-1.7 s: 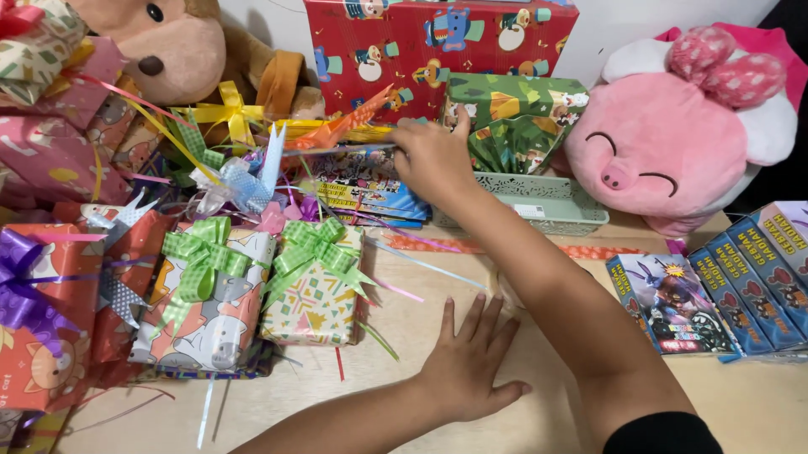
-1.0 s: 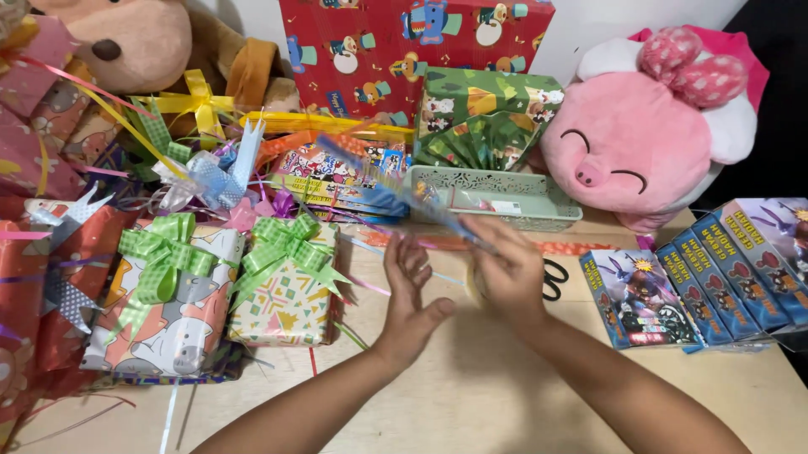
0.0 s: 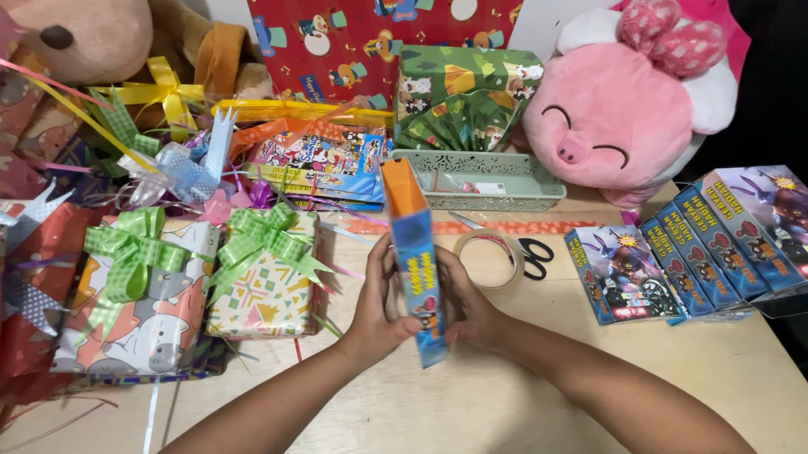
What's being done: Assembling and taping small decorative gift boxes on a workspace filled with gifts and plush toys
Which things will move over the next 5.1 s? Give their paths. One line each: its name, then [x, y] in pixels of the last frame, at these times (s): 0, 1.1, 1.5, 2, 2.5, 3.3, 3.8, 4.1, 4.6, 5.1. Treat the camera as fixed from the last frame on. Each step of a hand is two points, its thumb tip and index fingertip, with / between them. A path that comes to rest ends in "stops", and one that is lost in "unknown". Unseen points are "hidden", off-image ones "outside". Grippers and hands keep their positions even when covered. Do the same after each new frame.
small blue printed carton with orange inside: [415, 262] [420, 224] [428, 288] [419, 256] [420, 273] [422, 287] stops
left hand: [421, 331]/[397, 232] [446, 339]/[403, 231] [441, 369]/[408, 258] [378, 266]/[372, 220] [367, 262]/[345, 209] [391, 281]/[389, 249] [410, 304]/[399, 252] [409, 319]/[421, 277] [377, 257]/[434, 256] [392, 275]/[429, 231]
right hand: [449, 349]/[424, 244] [434, 321]/[452, 262] [489, 375]/[460, 271] [441, 281]/[477, 210] [439, 300]/[474, 229] [475, 282]/[493, 263] [477, 287]/[479, 256] [477, 292]/[480, 257] [478, 309]/[478, 276] [487, 293]/[485, 274]

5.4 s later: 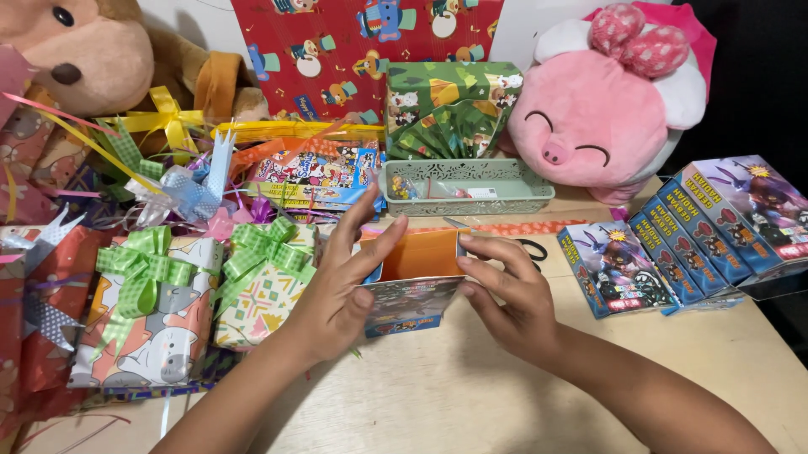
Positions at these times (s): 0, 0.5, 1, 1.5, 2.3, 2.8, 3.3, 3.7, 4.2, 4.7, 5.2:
small blue printed carton with orange inside: [412, 281] [411, 283] [415, 285] [415, 287] [416, 285] [415, 284] [415, 286] [420, 290] [420, 295] [415, 290] [391, 243]
roll of clear tape: [480, 249] [480, 249] [480, 249] [480, 249] [480, 249] [480, 249] [480, 249] [480, 249] [480, 249] [475, 262] [472, 270]
left hand: [363, 293]/[404, 223] [395, 302]/[372, 271] [366, 302]/[374, 280] [381, 302]/[380, 277] [386, 299]/[376, 274] [377, 304]/[375, 269] [384, 294]/[385, 271] [385, 289]/[360, 275] [386, 288]/[367, 260] [378, 274]/[391, 256] [345, 238]/[360, 223]
right hand: [468, 285]/[461, 262] [453, 297]/[458, 270] [458, 294]/[462, 278] [454, 296]/[459, 278] [458, 291]/[460, 274] [454, 288]/[454, 256] [461, 285]/[454, 255] [471, 288]/[484, 261] [464, 276]/[469, 282] [466, 260]/[447, 259] [458, 244]/[444, 227]

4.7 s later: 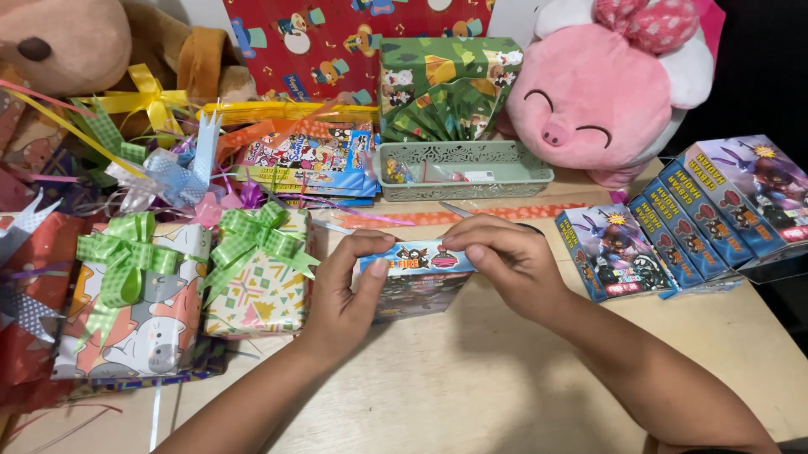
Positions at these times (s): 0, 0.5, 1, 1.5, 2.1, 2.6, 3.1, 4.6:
small blue printed carton with orange inside: [415, 277] [389, 229] [370, 211] [353, 203] [353, 213] stops
roll of clear tape: [479, 250] [474, 257] [469, 247] [433, 226] [423, 247] [424, 280] [417, 291] [416, 315]
left hand: [376, 262]/[390, 243] [342, 224]/[357, 208] [342, 168]/[346, 170] [336, 176]/[319, 153] [345, 173]/[297, 138] [441, 279]/[431, 248] [414, 256]/[411, 244] [415, 277]/[408, 243]
right hand: [468, 246]/[448, 246] [459, 230]/[444, 212] [454, 273]/[450, 236] [447, 254]/[454, 217] [430, 283]/[442, 250] [428, 299]/[442, 265] [420, 318]/[437, 285] [439, 269]/[434, 247]

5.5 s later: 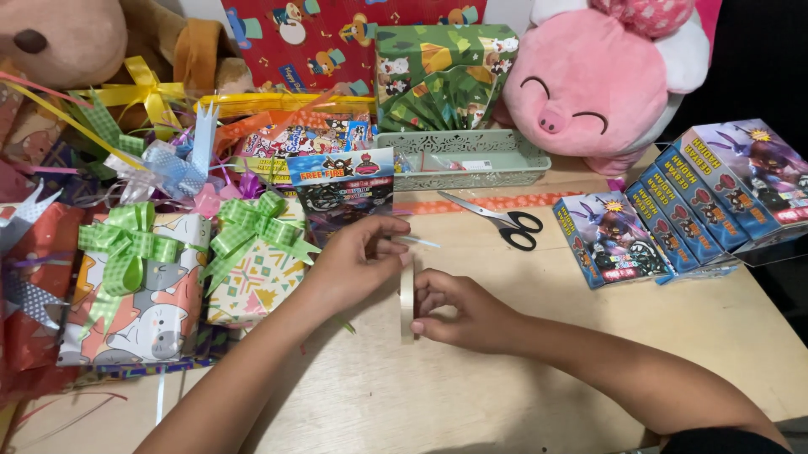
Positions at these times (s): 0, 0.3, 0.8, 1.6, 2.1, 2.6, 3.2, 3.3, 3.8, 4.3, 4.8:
black-handled scissors: [501, 221] [501, 221] [501, 221] [472, 209] [482, 215] [498, 249] [485, 260] [484, 260] [479, 263] stops
left hand: [404, 262]/[407, 228] [399, 262]/[407, 252] [399, 251]/[403, 255] [410, 282]/[405, 247] [414, 286]/[411, 248] [416, 285]/[411, 251] [416, 290]/[414, 253] stops
right hand: [412, 329]/[407, 302] [415, 325]/[405, 301] [420, 322]/[404, 301] [500, 239]/[491, 238] [510, 230]/[484, 207] [544, 265]/[484, 244] [524, 277]/[469, 254] stops

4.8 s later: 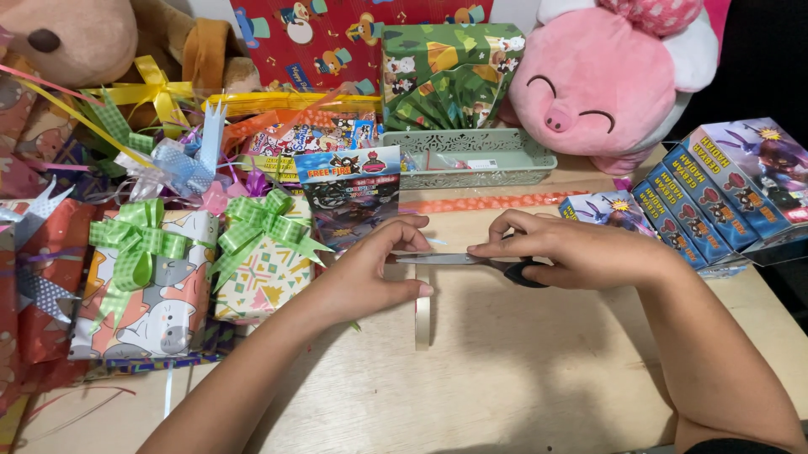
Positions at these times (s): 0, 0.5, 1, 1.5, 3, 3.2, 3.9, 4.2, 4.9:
small blue printed carton with orange inside: [351, 194] [351, 194] [351, 194] [351, 194] [351, 194] [351, 194] [374, 206] [413, 231] [417, 229]
roll of clear tape: [423, 310] [422, 305] [423, 305] [426, 305] [500, 242] stops
black-handled scissors: [485, 261] [491, 246] [522, 227] [494, 205] [551, 259] stops
left hand: [426, 294]/[423, 250] [427, 292]/[420, 221] [426, 293]/[419, 221] [429, 291]/[422, 226] [394, 256]/[428, 233] [398, 258]/[427, 232] [353, 199]/[333, 160] [398, 213]/[382, 191] [408, 220]/[391, 208]
right hand: [528, 275]/[474, 259] [535, 264]/[483, 244] [544, 254]/[522, 217] [511, 254]/[498, 238] [431, 234]/[422, 218] [429, 230]/[426, 228] [399, 182]/[432, 135] [445, 199]/[481, 151] [451, 193]/[484, 138]

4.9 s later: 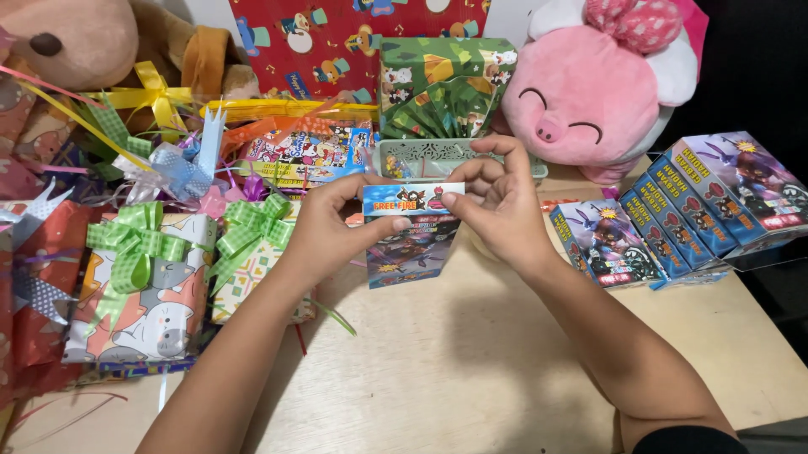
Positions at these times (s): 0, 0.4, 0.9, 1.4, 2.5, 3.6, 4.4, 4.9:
small blue printed carton with orange inside: [412, 233] [413, 237] [414, 243] [413, 243] [410, 245] [430, 191] [405, 230] [393, 228]
piece of clear tape: hidden [432, 168] [398, 186] [401, 190] hidden hidden hidden hidden
left hand: [404, 224]/[387, 213] [389, 202]/[381, 184] [389, 206]/[382, 190] [389, 204]/[382, 190] [394, 208]/[396, 205] [417, 263]/[424, 238] [381, 198]/[362, 221] [375, 242]/[355, 210]
right hand: [445, 199]/[477, 146] [440, 205]/[448, 166] [416, 197]/[413, 191] [415, 200]/[413, 193] [425, 202]/[407, 199] [484, 165]/[451, 146] [434, 256]/[414, 219] [455, 186]/[439, 163]

